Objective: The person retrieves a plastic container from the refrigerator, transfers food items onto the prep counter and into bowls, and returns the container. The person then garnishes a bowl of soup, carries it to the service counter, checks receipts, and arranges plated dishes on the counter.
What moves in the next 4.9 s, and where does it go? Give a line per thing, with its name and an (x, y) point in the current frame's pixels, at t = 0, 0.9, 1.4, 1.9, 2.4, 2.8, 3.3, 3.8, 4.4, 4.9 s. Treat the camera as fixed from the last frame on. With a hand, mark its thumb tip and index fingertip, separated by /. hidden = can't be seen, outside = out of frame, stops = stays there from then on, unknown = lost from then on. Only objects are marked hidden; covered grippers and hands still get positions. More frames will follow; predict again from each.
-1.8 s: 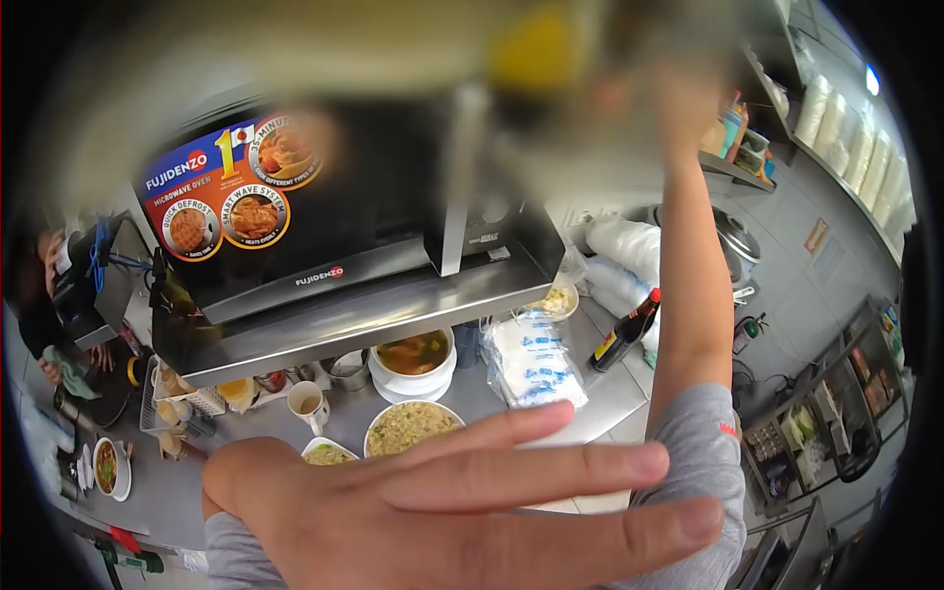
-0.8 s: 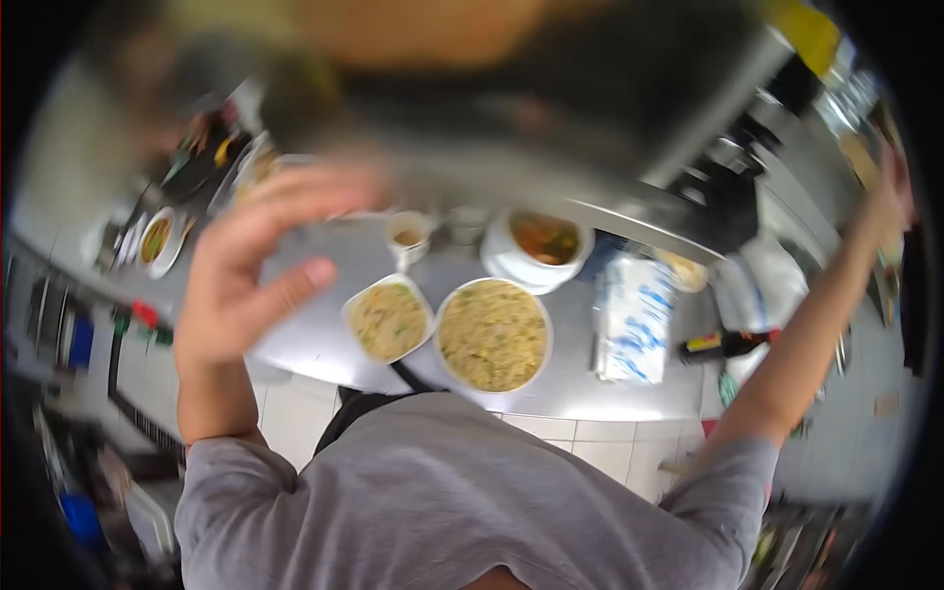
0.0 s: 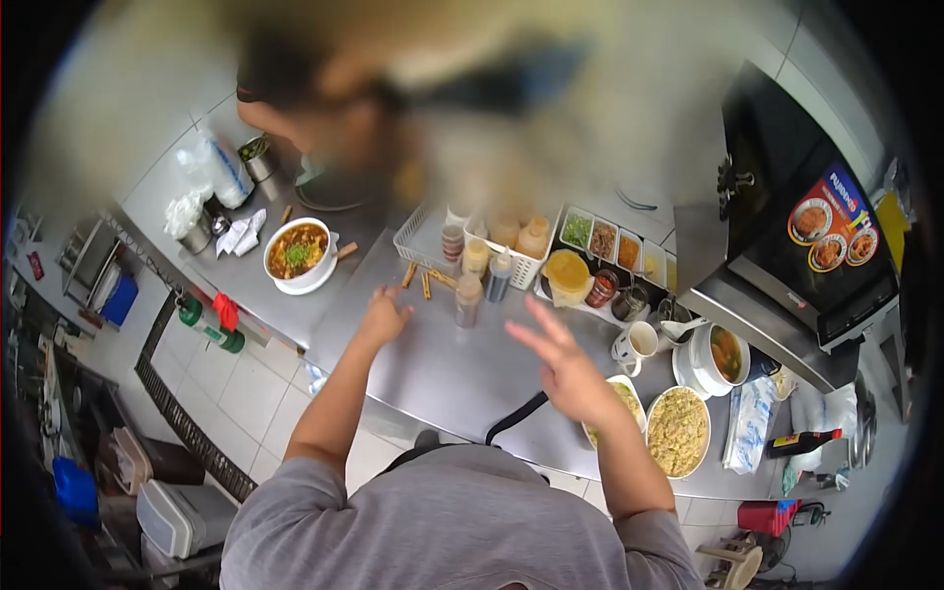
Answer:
bunch of white paper receipts: hidden outside (303, 148) (312, 253) (336, 310) (428, 457) (429, 535) outside (310, 557) (246, 386)
left hand: (407, 310)/(392, 288) (300, 292)/(310, 266) (302, 158)/(322, 141) (314, 255)/(323, 236) (341, 318)/(337, 284) (347, 423)/(411, 403) (374, 533)/(394, 507) outside/(332, 576) (287, 564)/(287, 540) (254, 403)/(232, 378)
right hand: (536, 373)/(520, 329) outside (387, 228)/(353, 201) unknown

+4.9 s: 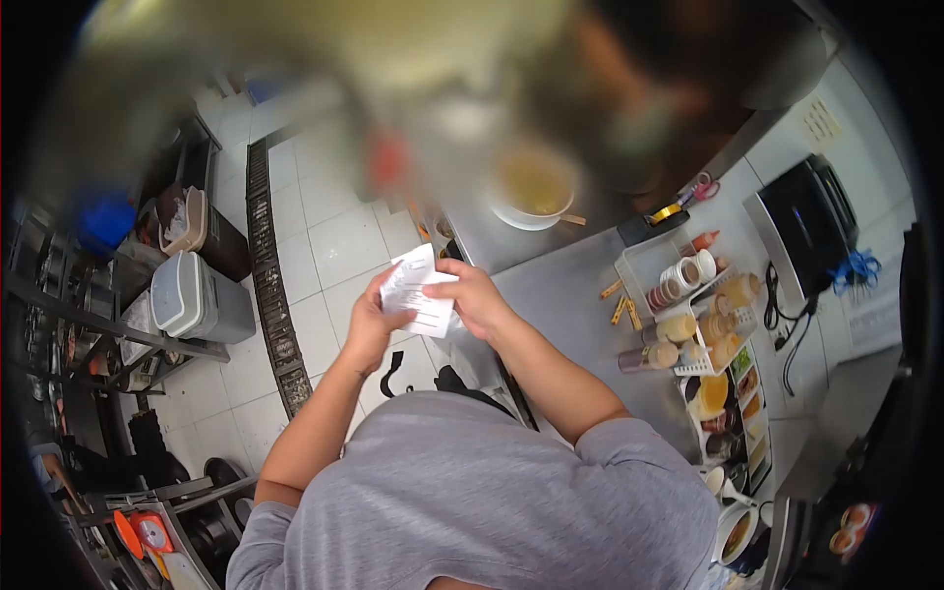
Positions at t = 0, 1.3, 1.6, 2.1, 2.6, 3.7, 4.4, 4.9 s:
bunch of white paper receipts: (417, 292) (364, 60) (371, 43) (313, 38) (229, 77) (121, 102) (115, 106) (118, 98)
white paper receipt: hidden hidden hidden hidden (245, 46) hidden (106, 44) (97, 62)
left hand: (416, 318)/(403, 270) (364, 60)/(355, 55) (366, 43)/(369, 45) (301, 37)/(307, 38) (225, 78)/(220, 79) (123, 101)/(120, 104) stops
right hand: (425, 291)/(423, 273) (564, 57)/(566, 54) (570, 46)/(575, 46) (322, 32)/(322, 34) (249, 42)/(247, 44) (122, 79)/(119, 79) (108, 45)/(108, 42) (99, 59)/(99, 57)

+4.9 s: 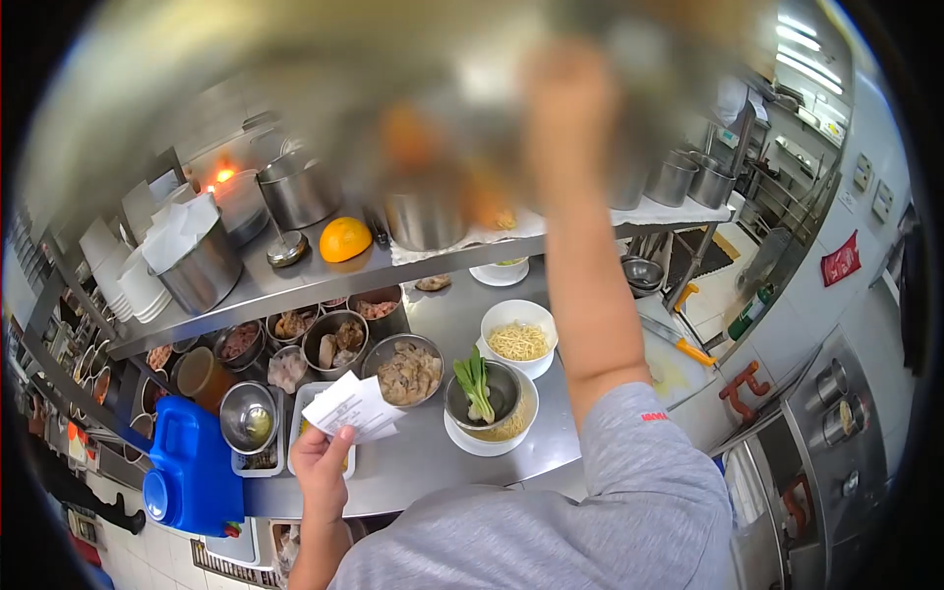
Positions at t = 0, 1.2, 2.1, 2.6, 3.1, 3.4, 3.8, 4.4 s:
bunch of white paper receipts: (354, 409) (320, 393) (328, 352) (313, 403) (199, 540) outside hidden hidden
white paper receipt: (499, 66) (667, 59) hidden hidden hidden hidden hidden hidden
left hand: (346, 428)/(344, 406) (316, 417)/(313, 394) (320, 386)/(314, 360) (315, 433)/(311, 411) (171, 560)/(188, 523) unknown
right hand: (521, 62)/(532, 49) (660, 84)/(682, 87) (377, 256)/(394, 246) (450, 15)/(461, 10) (172, 384)/(164, 302) outside unknown

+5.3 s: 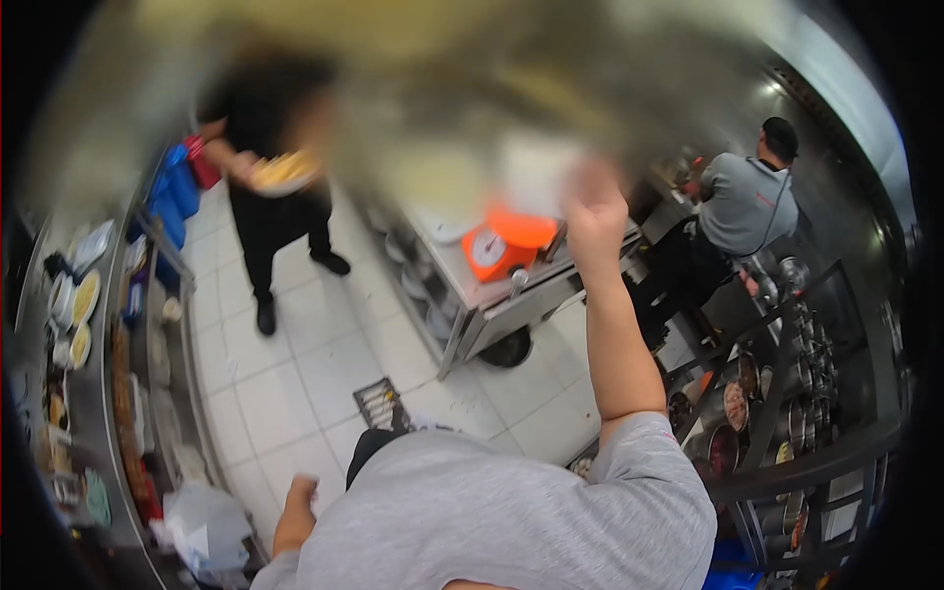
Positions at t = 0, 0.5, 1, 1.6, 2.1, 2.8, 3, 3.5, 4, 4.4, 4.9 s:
bunch of white paper receipts: (540, 173) (620, 20) hidden hidden hidden hidden hidden hidden hidden hidden hidden
white dish of golden fried strips: (283, 174) (283, 174) (283, 174) (283, 174) (283, 174) (283, 174) (283, 174) (283, 174) (283, 174) (283, 174) (78, 411)
left hand: (316, 482)/(318, 485) (301, 389)/(303, 389) (298, 404)/(298, 408) (298, 403)/(300, 406) (308, 437)/(307, 440) (231, 508)/(234, 509) (172, 464)/(173, 464) (151, 399)/(153, 397) (79, 441)/(81, 444) (84, 441)/(86, 446) (81, 435)/(81, 437)
right hand: (565, 180)/(569, 157) (626, 21)/(632, 11) (611, 5)/outside (644, 25)/(643, 4) (599, 20)/outside (455, 447)/(456, 448) (411, 463)/(413, 460) (270, 339)/(274, 339) (96, 388)/(98, 390) (82, 382)/(83, 382) (83, 327)/(87, 327)

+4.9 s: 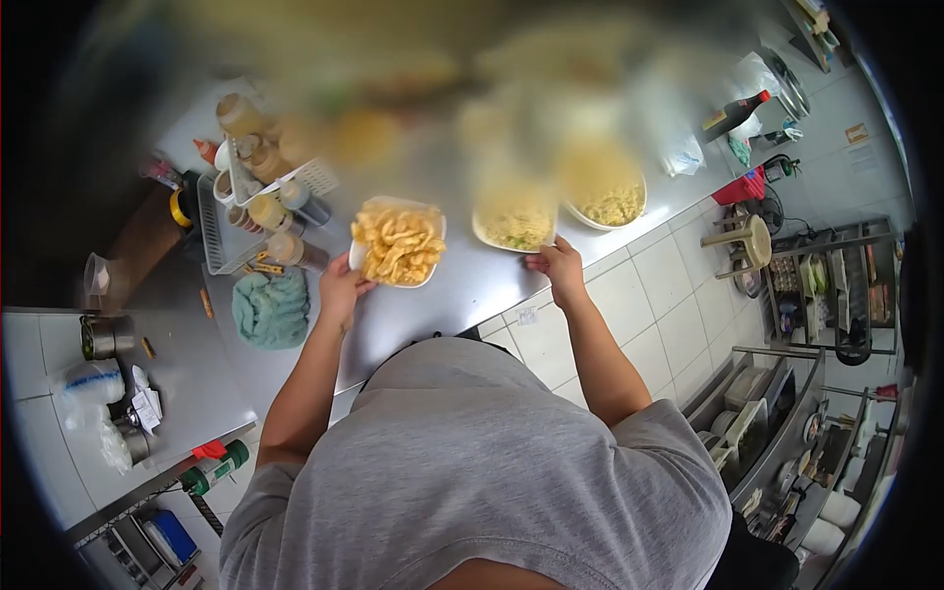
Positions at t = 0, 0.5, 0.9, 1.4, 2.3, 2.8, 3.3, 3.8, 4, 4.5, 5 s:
white serving spoon: hidden hidden hidden (558, 182) (505, 219) (506, 219) (536, 221) (540, 217) (542, 212) (568, 203) (658, 232)
left hand: (360, 268)/(357, 251) (371, 312)/(357, 299) (361, 341)/(352, 326) (429, 261)/(431, 247) (280, 345)/(256, 329) (275, 356)/(253, 338) unknown
right hand: (548, 243)/(547, 234) (525, 69)/(520, 59) (553, 57)/(550, 53) (570, 191)/(556, 182) (540, 240)/(540, 232) (536, 248)/(540, 242) (562, 269)/(566, 243) (566, 270)/(572, 240) (568, 262)/(574, 231) (586, 246)/(592, 222) (660, 258)/(664, 237)

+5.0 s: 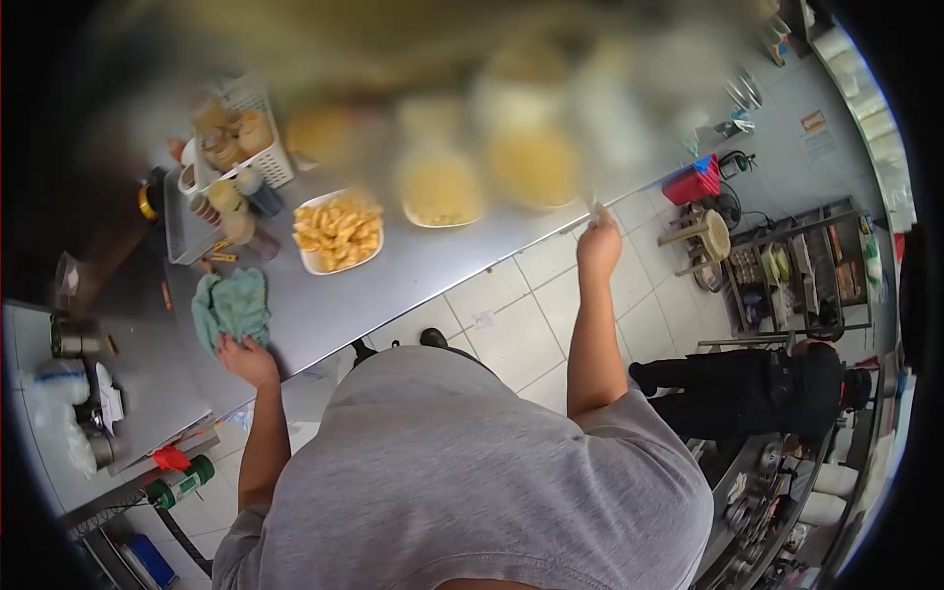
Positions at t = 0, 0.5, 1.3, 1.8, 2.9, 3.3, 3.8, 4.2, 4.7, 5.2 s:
white serving spoon: (592, 199) (605, 155) (563, 144) (537, 139) (414, 217) (313, 289) stops
left hand: (243, 337)/(228, 332) (239, 322)/(217, 322) (530, 126)/(498, 134) (572, 162)/(568, 145) (249, 361)/(224, 341) (244, 363)/(219, 343) unknown
right hand: (595, 223)/(598, 204) (599, 174)/(591, 155) (566, 130)/(560, 128) (593, 152)/(590, 149) (405, 271)/(410, 269) (322, 326)/(333, 334) stops

